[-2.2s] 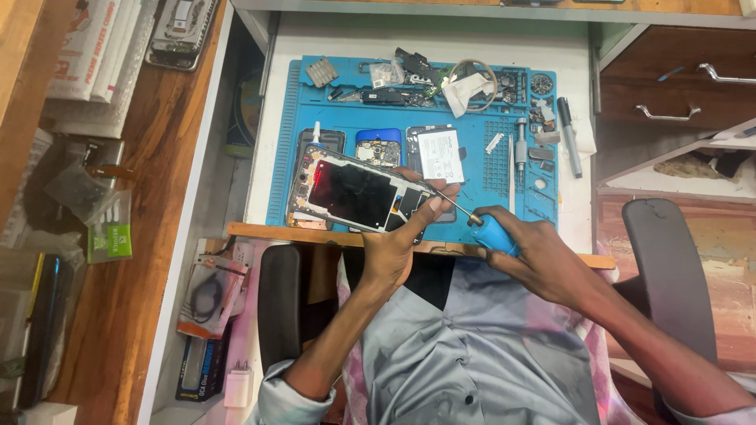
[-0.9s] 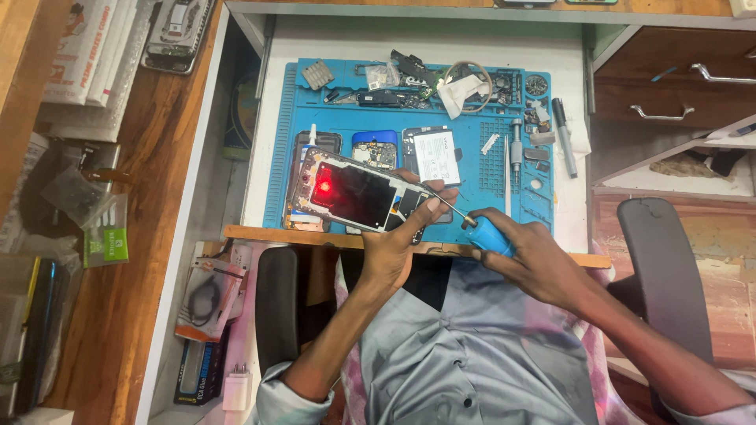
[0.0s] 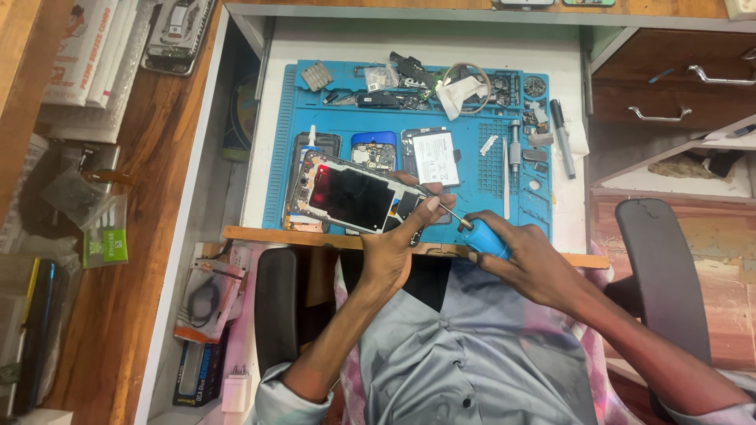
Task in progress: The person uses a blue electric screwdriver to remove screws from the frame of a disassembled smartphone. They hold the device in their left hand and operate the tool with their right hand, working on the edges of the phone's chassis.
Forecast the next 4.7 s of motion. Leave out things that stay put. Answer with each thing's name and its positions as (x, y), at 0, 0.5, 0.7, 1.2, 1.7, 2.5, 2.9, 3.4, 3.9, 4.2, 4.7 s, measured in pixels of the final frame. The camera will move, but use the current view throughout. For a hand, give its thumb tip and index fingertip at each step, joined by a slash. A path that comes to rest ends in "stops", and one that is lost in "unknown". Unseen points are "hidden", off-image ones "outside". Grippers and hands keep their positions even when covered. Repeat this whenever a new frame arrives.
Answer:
black smartphone chassis: (360, 198) (359, 207) (359, 209) (361, 215) (355, 218) (352, 222) (350, 225) (351, 217) (365, 202) stops
blue electric screwdriver: (488, 242) (484, 243) (483, 245) (476, 249) (475, 251) (477, 253) (473, 254) (481, 249) (507, 233) stops
right hand: (471, 254)/(467, 223) (467, 256)/(463, 224) (464, 259)/(459, 226) (461, 262)/(453, 231) (458, 264)/(450, 234) (461, 265)/(453, 240) (457, 267)/(450, 240) (466, 263)/(459, 233) (493, 254)/(485, 213) (499, 253)/(488, 208) (488, 253)/(484, 213)

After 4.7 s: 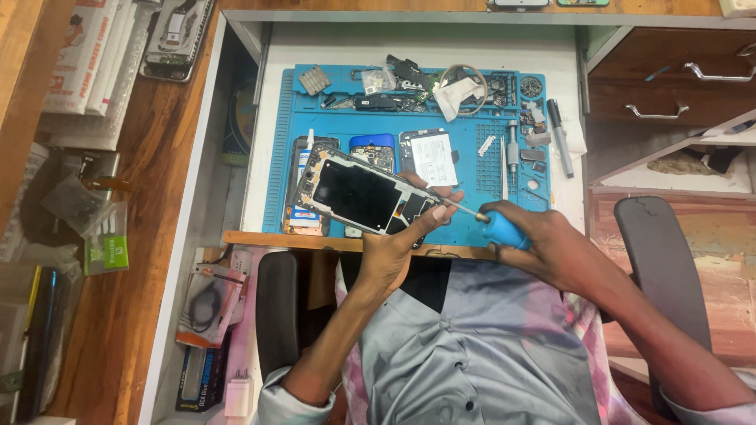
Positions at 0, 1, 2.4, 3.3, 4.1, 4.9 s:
black smartphone chassis: (364, 197) (362, 198) (412, 209) (385, 182) (423, 214) (414, 201)
blue electric screwdriver: (507, 231) (499, 236) (526, 224) (493, 267) (481, 279) (497, 255)
left hand: (441, 214)/(424, 182) (439, 211)/(421, 182) (443, 216)/(467, 212) (433, 203)/(370, 171) (452, 226)/(468, 221) (432, 206)/(450, 208)
right hand: (487, 253)/(483, 212) (489, 254)/(478, 212) (484, 234)/(511, 188) (493, 232)/(466, 237) (477, 250)/(452, 243) (474, 261)/(477, 221)

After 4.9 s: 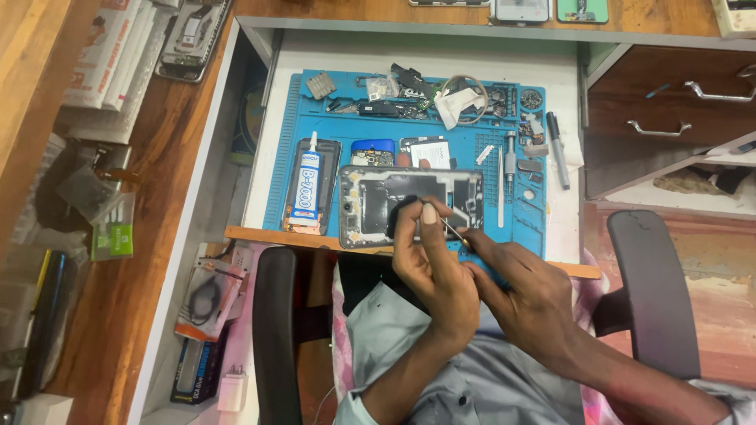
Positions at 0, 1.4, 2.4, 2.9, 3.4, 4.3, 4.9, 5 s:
black smartphone chassis: (410, 208) (462, 197) (494, 216) (477, 244) (475, 261) (464, 263) stops
blue electric screwdriver: (490, 264) (568, 242) (623, 214) (728, 156) (617, 206) (537, 284) (526, 278) (525, 278)
left hand: (427, 213)/(445, 216) (486, 220)/(492, 199) (497, 241)/(522, 209) (488, 244)/(455, 184) (485, 252)/(458, 180) (462, 227)/(469, 191) (460, 226)/(464, 198) (459, 226)/(462, 197)
right hand: (468, 270)/(472, 230) (529, 237)/(560, 201) (594, 205)/(635, 182) (686, 147)/(733, 132) (602, 202)/(612, 150) (521, 303)/(499, 226) (514, 298)/(493, 241) (512, 299)/(492, 241)

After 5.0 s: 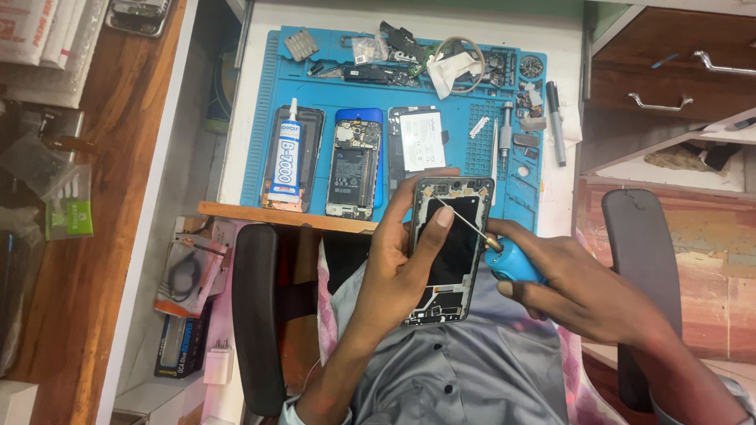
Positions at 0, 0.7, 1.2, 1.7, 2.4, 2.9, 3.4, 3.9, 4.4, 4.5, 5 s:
left hand: (446, 210)/(451, 178) (449, 215)/(453, 182) (447, 215)/(446, 180) (446, 216)/(446, 182) (446, 220)/(445, 184) (442, 218)/(440, 191) (437, 218)/(429, 189) (443, 215)/(433, 191) (441, 220)/(432, 193) (444, 218)/(436, 199) (454, 227)/(453, 183)
right hand: (500, 286)/(481, 224) (504, 288)/(484, 228) (498, 288)/(480, 227) (492, 287)/(474, 226) (489, 286)/(477, 226) (493, 292)/(474, 233) (484, 294)/(468, 228) (488, 291)/(467, 229) (502, 292)/(474, 232) stops

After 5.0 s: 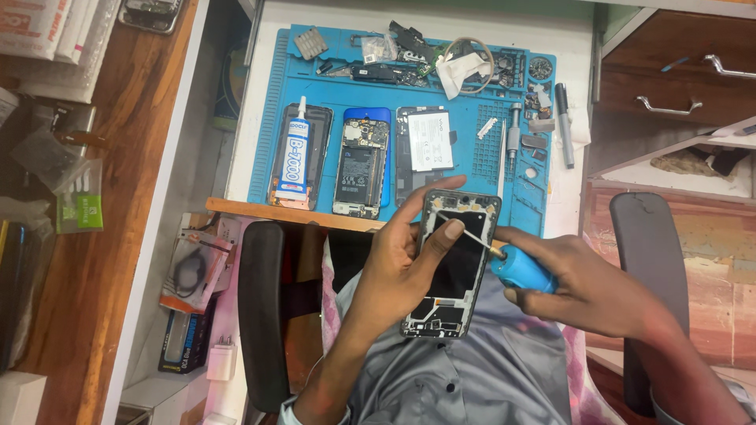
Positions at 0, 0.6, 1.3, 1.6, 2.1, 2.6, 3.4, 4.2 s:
black smartphone chassis: (450, 263) (448, 265) (447, 264) (435, 261) (439, 264) (456, 285) (442, 270) (438, 271)
blue electric screwdriver: (523, 272) (516, 272) (515, 264) (556, 247) (529, 263) (547, 247) (525, 264) (527, 269)
left hand: (461, 227)/(461, 183) (453, 223)/(460, 201) (451, 224)/(452, 202) (435, 215)/(442, 189) (445, 217)/(456, 189) (466, 238)/(479, 207) (450, 214)/(450, 207) (450, 218)/(449, 207)
right hand: (512, 294)/(485, 234) (502, 294)/(482, 238) (493, 285)/(479, 238) (528, 263)/(507, 211) (519, 291)/(496, 199) (526, 272)/(513, 194) (514, 288)/(496, 217) (514, 291)/(497, 224)

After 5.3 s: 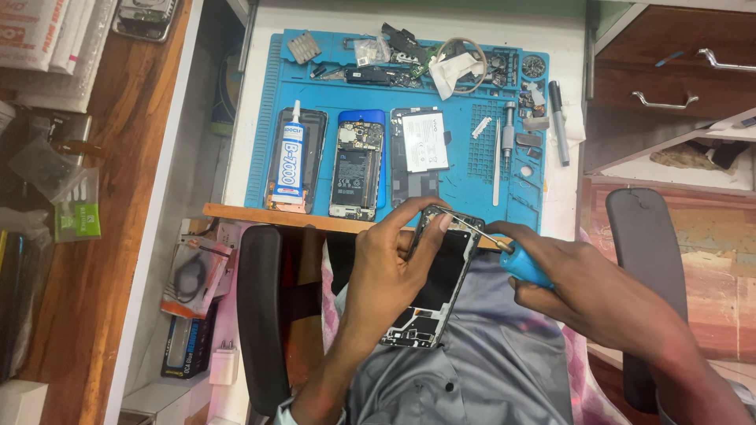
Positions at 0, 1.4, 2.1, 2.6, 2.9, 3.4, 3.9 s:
black smartphone chassis: (432, 276) (426, 284) (413, 302) (413, 291) (413, 289) (409, 293) (387, 304)
blue electric screwdriver: (528, 267) (522, 252) (528, 247) (524, 258) (521, 259) (529, 252) (536, 217)
left hand: (447, 222)/(444, 208) (445, 222)/(443, 210) (453, 247)/(456, 238) (445, 234)/(450, 220) (444, 228)/(446, 223) (447, 237)/(445, 229) (442, 253)/(439, 252)
right hand: (513, 292)/(498, 223) (502, 279)/(494, 206) (514, 275)/(491, 206) (507, 288)/(497, 209) (503, 287)/(495, 215) (521, 284)/(505, 215) (540, 237)/(492, 187)

